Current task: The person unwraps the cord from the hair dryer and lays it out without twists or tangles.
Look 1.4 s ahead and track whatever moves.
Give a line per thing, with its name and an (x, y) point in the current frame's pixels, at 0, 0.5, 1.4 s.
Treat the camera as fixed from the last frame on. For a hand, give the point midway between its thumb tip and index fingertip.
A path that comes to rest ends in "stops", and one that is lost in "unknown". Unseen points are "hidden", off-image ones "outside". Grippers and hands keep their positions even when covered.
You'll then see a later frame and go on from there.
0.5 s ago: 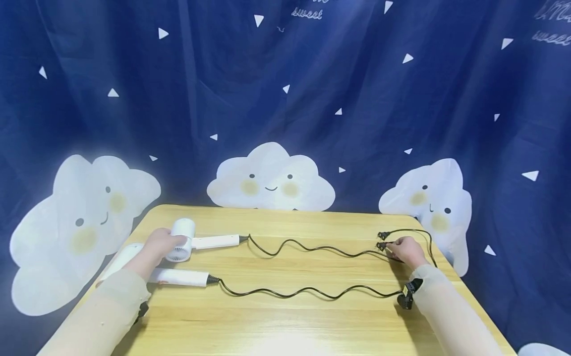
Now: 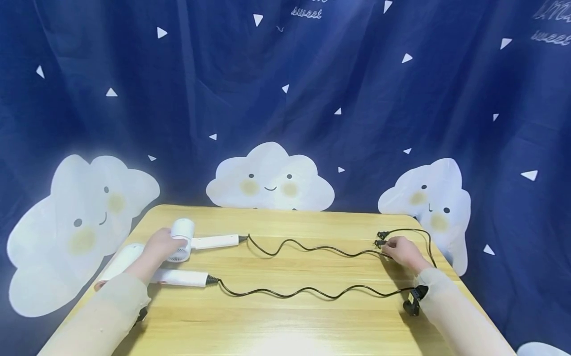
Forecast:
right hand: (383, 252) (381, 260) (388, 266)

